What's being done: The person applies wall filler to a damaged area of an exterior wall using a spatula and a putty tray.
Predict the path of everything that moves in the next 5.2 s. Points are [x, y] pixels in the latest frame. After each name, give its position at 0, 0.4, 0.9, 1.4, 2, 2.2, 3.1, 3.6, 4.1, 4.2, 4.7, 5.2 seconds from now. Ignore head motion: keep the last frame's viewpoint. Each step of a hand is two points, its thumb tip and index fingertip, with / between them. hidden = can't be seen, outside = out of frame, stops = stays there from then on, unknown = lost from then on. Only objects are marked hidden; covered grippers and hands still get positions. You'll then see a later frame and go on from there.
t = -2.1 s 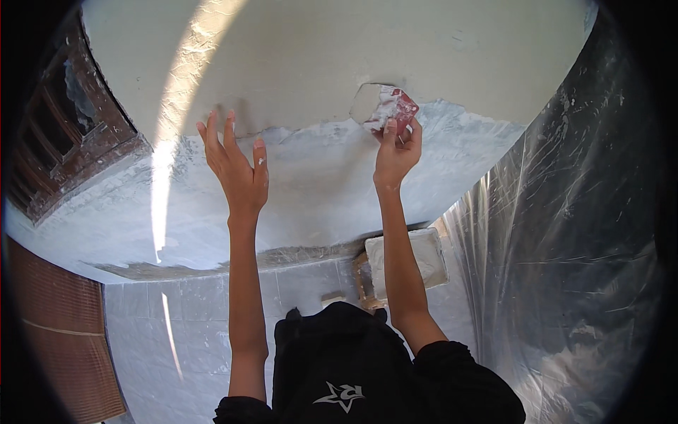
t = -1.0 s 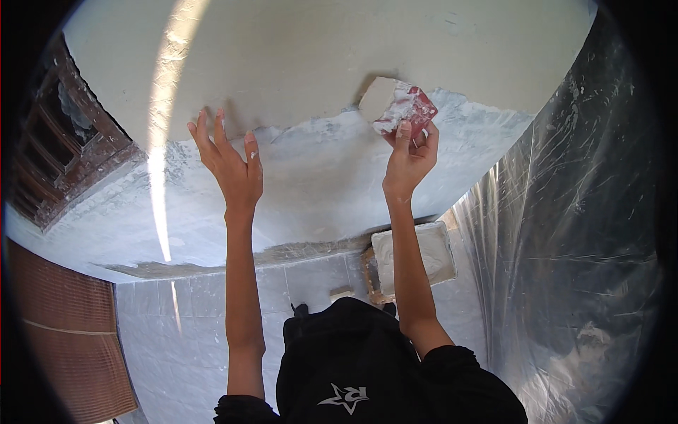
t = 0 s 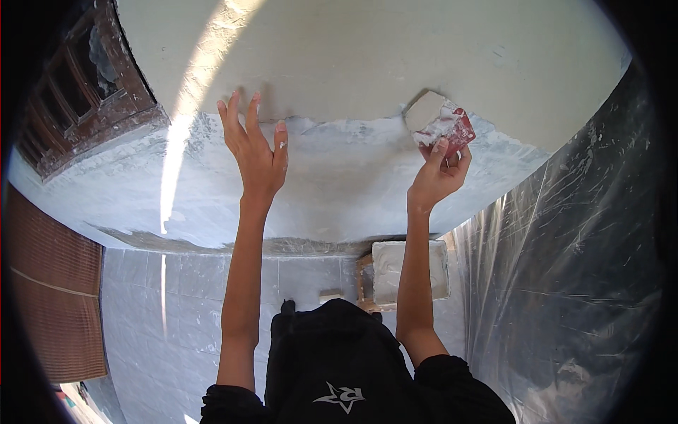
red plastic putty spatula: [440, 123] [426, 120] [420, 105] [427, 110] [442, 123] [390, 116] [343, 112] [338, 109] [358, 109] [367, 106] [364, 101] [395, 114]
left hand: [284, 123]/[258, 94] [284, 125]/[258, 95] [287, 120]/[261, 91] [276, 117]/[247, 86] unknown
right hand: [436, 138]/[446, 132] [431, 135]/[440, 129] [427, 121]/[438, 115] [432, 124]/[443, 118] [436, 134]/[446, 129] [407, 130]/[415, 122] [359, 122]/[368, 112] [357, 121]/[367, 112] [376, 122]/[385, 112] [382, 119]/[392, 111] [382, 116]/[392, 107] [411, 129]/[419, 120]

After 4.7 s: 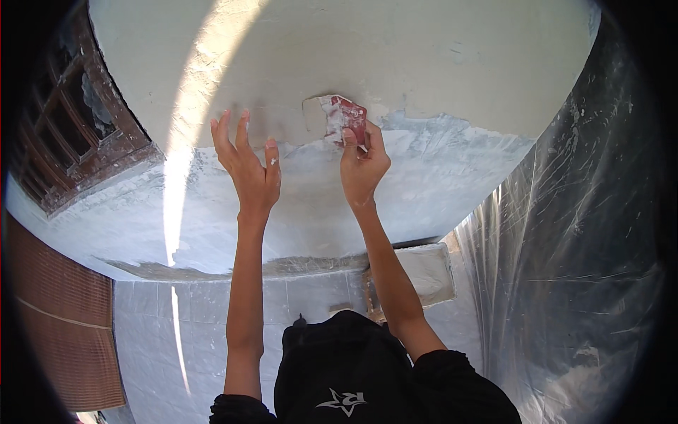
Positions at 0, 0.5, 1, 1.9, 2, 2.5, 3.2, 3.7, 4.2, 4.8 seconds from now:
red plastic putty spatula: [336, 119] [368, 127] [382, 119] [505, 216] [510, 242] [499, 260] [444, 287] [431, 294] stops
left hand: [270, 141]/[244, 113] [280, 139]/[254, 112] [310, 154]/[276, 123] [388, 239]/[361, 200] [402, 256]/[379, 219] [435, 280]/[417, 259] [412, 307]/[396, 295] [410, 313]/[389, 301] [413, 312]/[390, 300] [413, 311]/[383, 302]
right hand: [354, 131]/[363, 120] [384, 139]/[391, 129] [391, 131]/[398, 121] [509, 234]/[513, 224] [512, 257]/[516, 247] [502, 271]/[503, 265] [452, 287]/[452, 282] [438, 292]/[435, 288] stops

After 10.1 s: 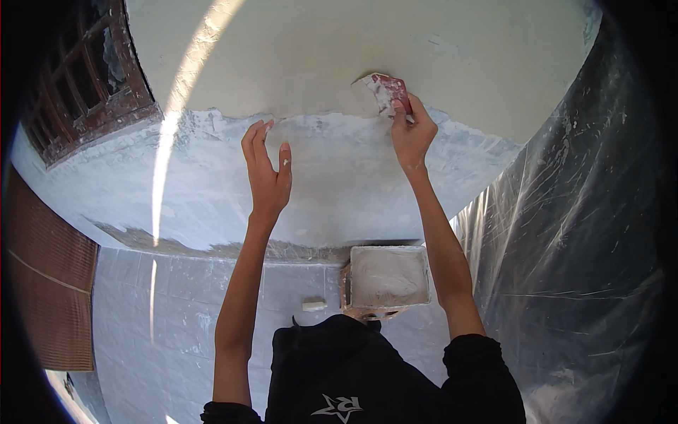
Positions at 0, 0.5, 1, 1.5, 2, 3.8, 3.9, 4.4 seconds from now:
red plastic putty spatula: [381, 93] [378, 106] [347, 106] [382, 111] [406, 109] [360, 100] [354, 104] [387, 97]
left hand: [285, 145]/[270, 123] [282, 125]/[265, 103] [277, 115]/[260, 96] [273, 117]/[257, 96] [284, 109]/[264, 89] [284, 106]/[267, 85] [285, 106]/[269, 85] [282, 115]/[267, 93]
right hand: [396, 101]/[399, 93] [388, 119]/[390, 110] [359, 115]/[362, 106] [390, 123]/[391, 115] [413, 122]/[413, 116] [382, 105]/[385, 96] [375, 107]/[378, 98] [402, 101]/[406, 92]

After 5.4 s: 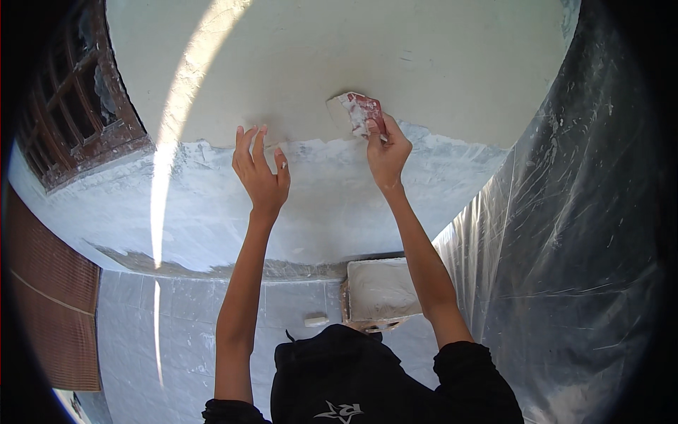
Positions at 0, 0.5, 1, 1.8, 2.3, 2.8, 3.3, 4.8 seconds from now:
red plastic putty spatula: [357, 113] [402, 97] [366, 96] [366, 113] [407, 127] [406, 132] [352, 121] [417, 121]
left hand: [276, 150]/[264, 128] [267, 153]/[256, 133] [275, 152]/[264, 132] [282, 148]/[273, 127] [273, 154]/[263, 134] [278, 153]/[269, 132] [283, 148]/[274, 128] [265, 168]/[253, 149]
right hand: [377, 119]/[378, 113] [406, 107]/[409, 99] [388, 97]/[388, 85] [387, 118]/[389, 111] [409, 137]/[410, 132] [408, 143]/[409, 136] [373, 129]/[375, 121] [421, 133]/[422, 127]

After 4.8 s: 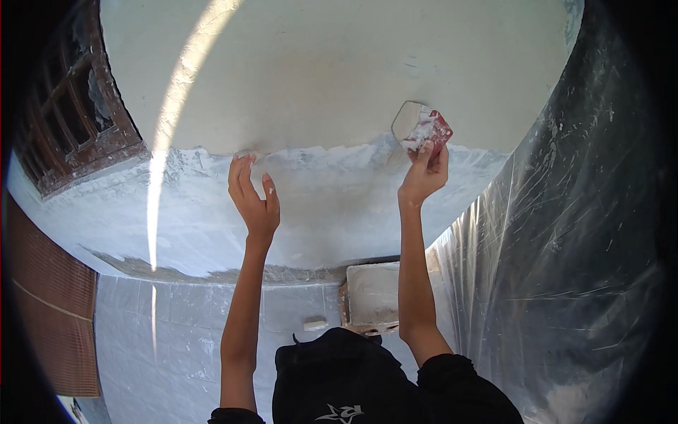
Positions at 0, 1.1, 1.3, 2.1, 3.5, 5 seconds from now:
red plastic putty spatula: [422, 127] [397, 132] [354, 136] [434, 128] [460, 285] [408, 311]
left hand: [267, 175]/[255, 156] [266, 162]/[249, 143] [266, 171]/[250, 149] [271, 187]/[259, 164] [344, 310]/[333, 293] [390, 326]/[360, 322]
right hand: [425, 140]/[426, 134] [403, 145]/[404, 137] [374, 143]/[375, 135] [432, 136]/[433, 129] [470, 296]/[468, 289] [415, 309]/[412, 306]

